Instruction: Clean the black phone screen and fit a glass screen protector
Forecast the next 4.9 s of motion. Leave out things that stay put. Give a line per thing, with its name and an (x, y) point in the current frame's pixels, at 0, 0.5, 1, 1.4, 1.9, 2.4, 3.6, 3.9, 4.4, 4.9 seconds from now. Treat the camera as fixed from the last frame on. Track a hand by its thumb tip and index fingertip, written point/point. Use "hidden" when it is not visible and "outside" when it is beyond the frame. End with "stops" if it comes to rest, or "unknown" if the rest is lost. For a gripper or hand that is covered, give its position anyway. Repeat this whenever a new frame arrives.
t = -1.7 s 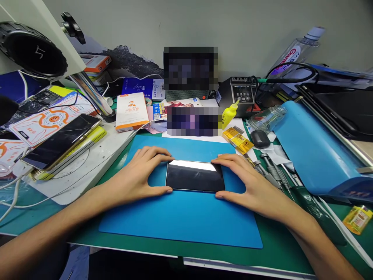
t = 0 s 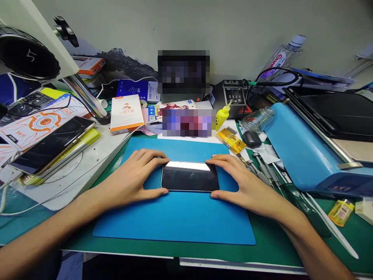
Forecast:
clear glass screen protector: (189, 176) (189, 177) (189, 177) (187, 179) (185, 186) stops
left hand: (166, 189)/(170, 162) (166, 189)/(170, 162) (167, 190)/(171, 161) (168, 190)/(169, 162) (167, 192)/(169, 162) (168, 193)/(170, 160) (168, 192)/(171, 161) (168, 196)/(179, 159) (172, 160)/(183, 165) (168, 154)/(181, 164)
right hand: (210, 191)/(205, 163) (211, 192)/(205, 162) (210, 191)/(204, 159) (209, 193)/(206, 151) (232, 171)/(216, 145) (192, 162)/(184, 158) (212, 164)/(200, 157) (210, 169)/(199, 154) (210, 168)/(200, 153) (188, 195)/(186, 168)

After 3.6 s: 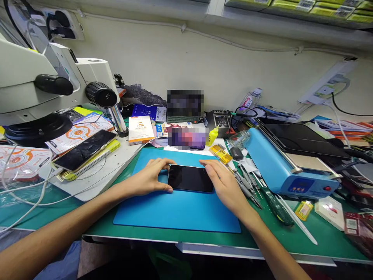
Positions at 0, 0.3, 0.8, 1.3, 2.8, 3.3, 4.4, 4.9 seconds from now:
left hand: (174, 189)/(175, 166) (174, 192)/(181, 166) (178, 163)/(185, 169) (176, 159)/(184, 168) (176, 162)/(182, 167) stops
right hand: (206, 166)/(198, 162) (205, 170)/(197, 160) (205, 170)/(197, 160) (189, 191)/(188, 169) (202, 203)/(192, 190) (199, 188)/(192, 167) (205, 198)/(194, 180) (208, 188)/(199, 167)

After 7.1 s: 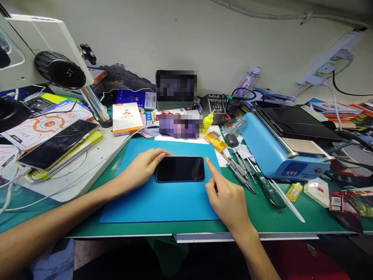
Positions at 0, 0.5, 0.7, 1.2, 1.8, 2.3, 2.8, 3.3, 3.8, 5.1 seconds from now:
left hand: (167, 154)/(172, 158) (167, 157)/(171, 159) (169, 160)/(173, 158) (177, 183)/(178, 158) (177, 183)/(178, 158) (177, 183)/(179, 156) (177, 183)/(178, 156) (176, 182)/(177, 156) (175, 183)/(182, 163) (174, 182)/(181, 169)
right hand: (214, 178)/(208, 158) (208, 176)/(202, 163) (209, 176)/(201, 168) (206, 175)/(197, 166) (205, 173)/(198, 163) (202, 167)/(196, 156) (205, 169)/(198, 161) (204, 167)/(198, 160) (209, 181)/(203, 176) (207, 180)/(200, 175)

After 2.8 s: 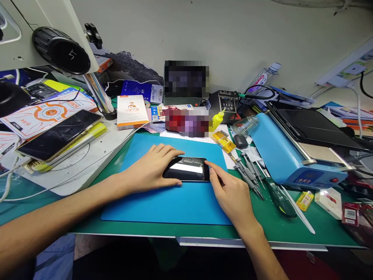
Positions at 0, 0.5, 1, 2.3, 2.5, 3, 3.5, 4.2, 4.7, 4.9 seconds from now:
left hand: (183, 184)/(185, 155) (182, 183)/(184, 155) (181, 184)/(189, 163) (180, 182)/(187, 169) stops
right hand: (213, 171)/(206, 162) (212, 169)/(205, 161) (217, 184)/(211, 179) (215, 183)/(207, 177) stops

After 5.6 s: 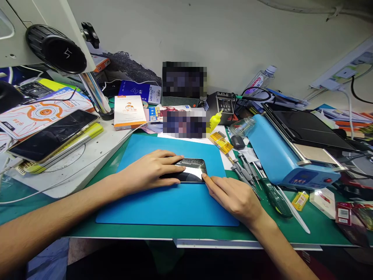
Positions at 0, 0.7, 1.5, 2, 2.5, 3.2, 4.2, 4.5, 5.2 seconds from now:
right hand: (210, 185)/(203, 176) (211, 184)/(203, 177) (216, 179)/(207, 169) (211, 180)/(204, 168) (210, 185)/(201, 171) (210, 182)/(202, 170) (209, 184)/(199, 173) (209, 191)/(197, 179) (205, 193)/(193, 177)

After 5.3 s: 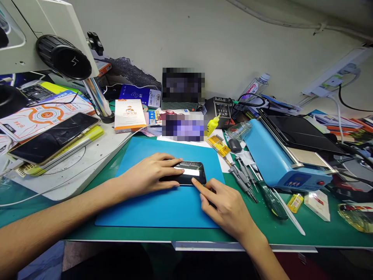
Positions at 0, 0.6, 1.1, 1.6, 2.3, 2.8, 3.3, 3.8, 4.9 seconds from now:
left hand: (177, 186)/(185, 173) (178, 184)/(184, 170) (177, 185)/(184, 171) (178, 186)/(184, 164) (178, 187)/(182, 161) stops
right hand: (203, 193)/(192, 179) (206, 183)/(200, 169) (209, 186)/(202, 174) (227, 180)/(217, 178) (211, 184)/(204, 174) (212, 187)/(204, 180) (206, 193)/(195, 182) (208, 195)/(196, 182) (247, 166)/(245, 155)

